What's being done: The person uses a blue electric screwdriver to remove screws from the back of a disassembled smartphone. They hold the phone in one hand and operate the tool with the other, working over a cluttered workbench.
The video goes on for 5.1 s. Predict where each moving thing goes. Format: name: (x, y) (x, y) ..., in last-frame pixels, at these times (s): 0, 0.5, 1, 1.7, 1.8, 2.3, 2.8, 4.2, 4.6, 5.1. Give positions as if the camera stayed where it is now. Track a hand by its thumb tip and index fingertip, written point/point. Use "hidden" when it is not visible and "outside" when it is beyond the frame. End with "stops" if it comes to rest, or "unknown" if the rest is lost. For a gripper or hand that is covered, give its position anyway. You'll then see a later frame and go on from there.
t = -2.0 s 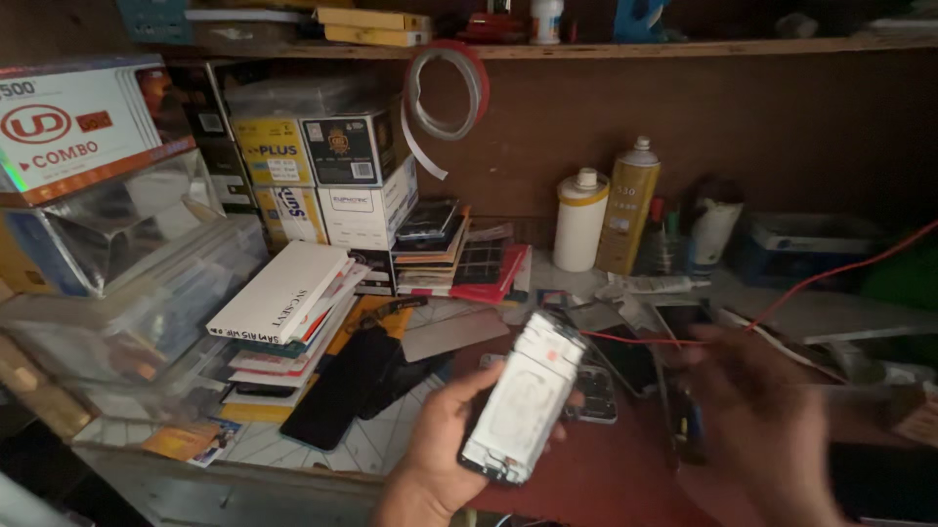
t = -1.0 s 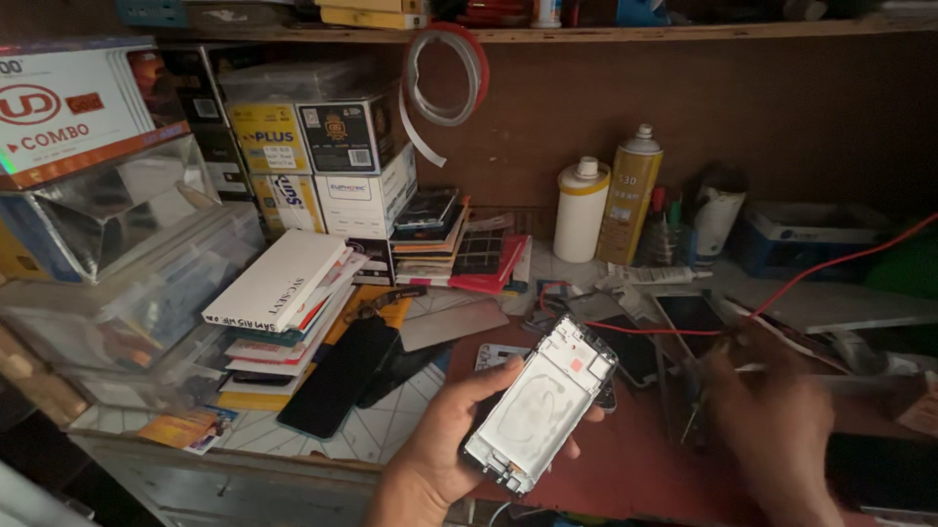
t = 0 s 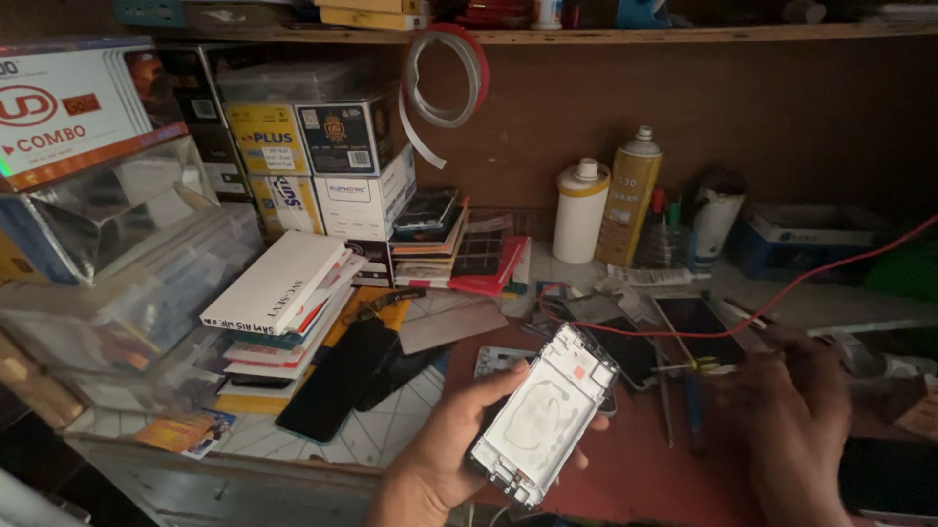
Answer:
white disassembled smartphone frame: (545, 416) (551, 419) (550, 419) (546, 418) (548, 418) (543, 411) (539, 397) (536, 386) stops
small yellow and black screwdriver: (706, 366) (659, 401) (664, 386) (692, 419) (684, 395) stops
left hand: (521, 361)/(585, 377) (528, 370)/(589, 385) (527, 365)/(592, 382) (532, 391)/(588, 392) (536, 392)/(587, 389) (533, 388)/(579, 377) (532, 377)/(578, 367) (529, 367)/(574, 358) stops
right hand: (764, 348)/(773, 335) (699, 370)/(701, 359) (719, 363)/(715, 336) (706, 372)/(723, 348) (712, 381)/(729, 360) (656, 379)/(659, 361) (565, 523)/outside outside outside outside

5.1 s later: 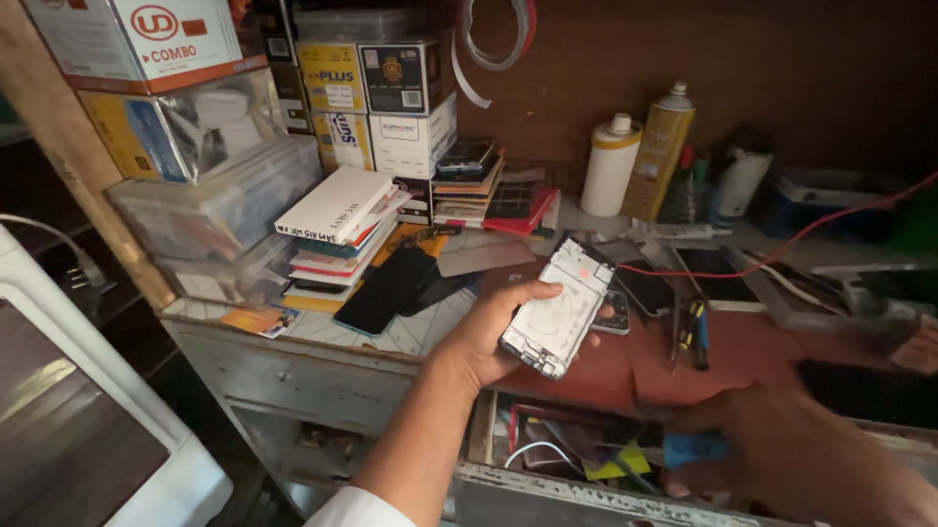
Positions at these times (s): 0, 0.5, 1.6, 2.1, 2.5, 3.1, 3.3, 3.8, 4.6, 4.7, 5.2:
white disassembled smartphone frame: (557, 306) (553, 302) (552, 294) (551, 286) (552, 291) (538, 284) stops
blue electric screwdriver: (692, 448) (657, 459) (673, 330) (648, 339) (649, 337) (638, 341) stops
left hand: (551, 286)/(594, 281) (546, 281)/(590, 274) (536, 263)/(579, 262) (533, 256)/(578, 260) (525, 258)/(578, 266) (506, 254)/(561, 245) (510, 253)/(564, 247) stops
right hand: (679, 489)/(674, 441) (662, 521)/(661, 432) (669, 283)/(640, 312) (654, 319)/(637, 314) (638, 352)/(642, 321) (633, 364)/(625, 329) (625, 363)/(629, 328) (624, 361)/(628, 321) (625, 365)/(630, 325) (626, 365)/(630, 327) (624, 363)/(627, 320)

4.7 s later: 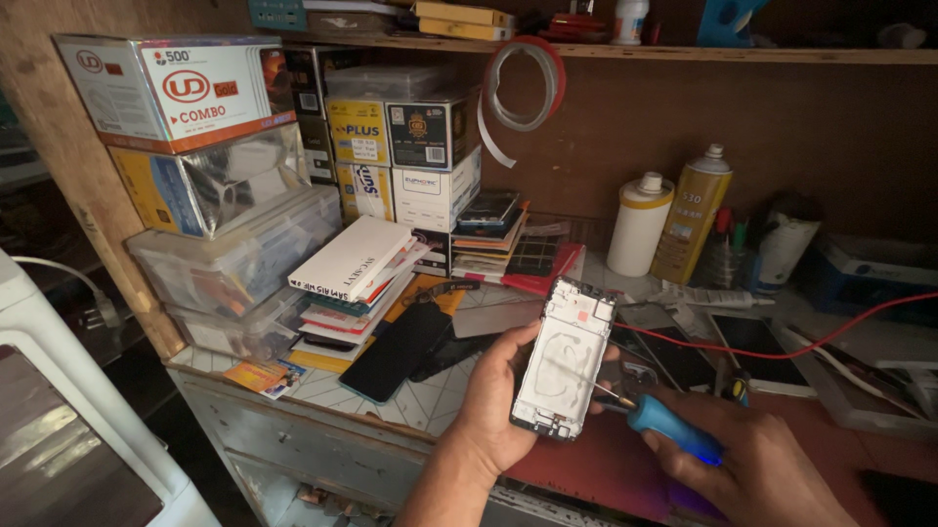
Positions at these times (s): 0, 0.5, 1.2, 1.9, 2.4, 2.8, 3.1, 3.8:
right hand: (657, 451)/(660, 405) (654, 450)/(657, 397) (656, 449)/(664, 402) (658, 447)/(666, 394) (661, 444)/(675, 394) (663, 445)/(672, 388) stops

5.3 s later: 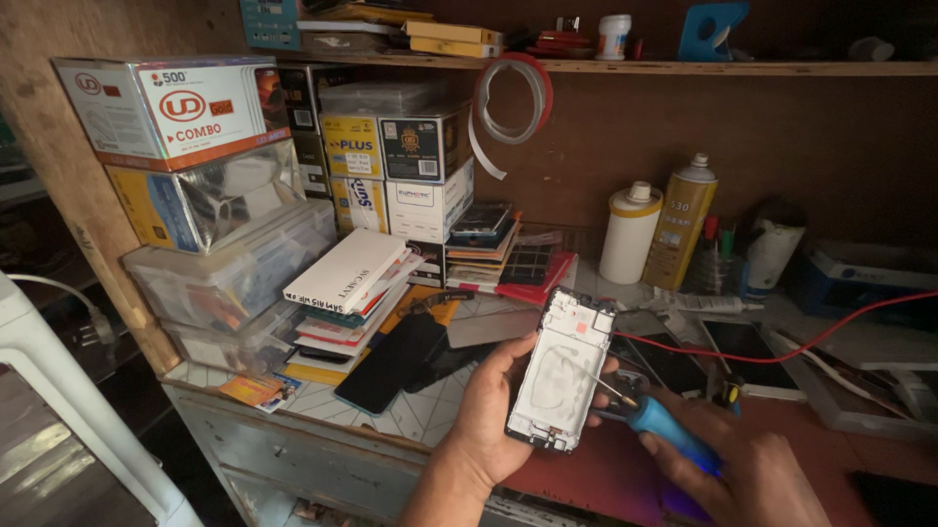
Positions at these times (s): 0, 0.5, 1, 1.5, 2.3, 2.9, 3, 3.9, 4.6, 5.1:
blue electric screwdriver: (670, 432) (670, 432) (669, 433) (670, 434) (671, 431) (671, 437) (671, 437) (692, 428) stops
left hand: (527, 332)/(592, 333) (525, 332)/(590, 330) (526, 332)/(593, 332) (528, 332)/(595, 333) (528, 333)/(596, 335) (525, 332)/(592, 331) (524, 332)/(591, 330) (573, 370)/(588, 353) (534, 400)/(578, 335) (545, 407)/(581, 343)
right hand: (656, 449)/(663, 393) (654, 451)/(663, 391) (653, 450)/(657, 392) (654, 450)/(659, 395) (656, 449)/(663, 391) (652, 447)/(659, 391) (656, 453)/(666, 388) (675, 433)/(686, 394) (669, 433)/(682, 387) (671, 440)/(677, 393)

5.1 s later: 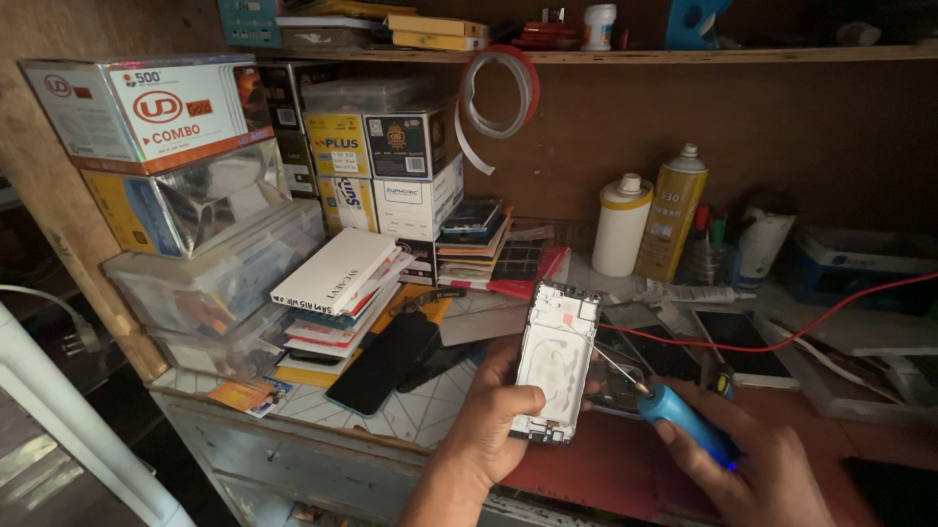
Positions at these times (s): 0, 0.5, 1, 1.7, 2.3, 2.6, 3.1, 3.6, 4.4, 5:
white disassembled smartphone frame: (554, 362) (550, 362) (533, 358) (550, 378) (552, 376) (560, 377) (566, 384) stops
blue electric screwdriver: (682, 420) (681, 422) (680, 424) (690, 431) (696, 431) (698, 429) (691, 439) stops
left hand: (538, 403)/(573, 338) (552, 378)/(563, 339) (517, 346)/(524, 325) (555, 380)/(553, 328) (568, 392)/(570, 340) (576, 399)/(583, 343) (594, 412)/(584, 343) (601, 416)/(592, 346) stops
right hand: (666, 432)/(671, 385) (668, 437)/(674, 389) (671, 437)/(681, 401) (684, 452)/(690, 394) (684, 451)/(694, 396) (682, 449)/(697, 399) (681, 459)/(683, 408) (682, 455)/(690, 404) (684, 452)/(693, 407) (682, 457)/(685, 406)

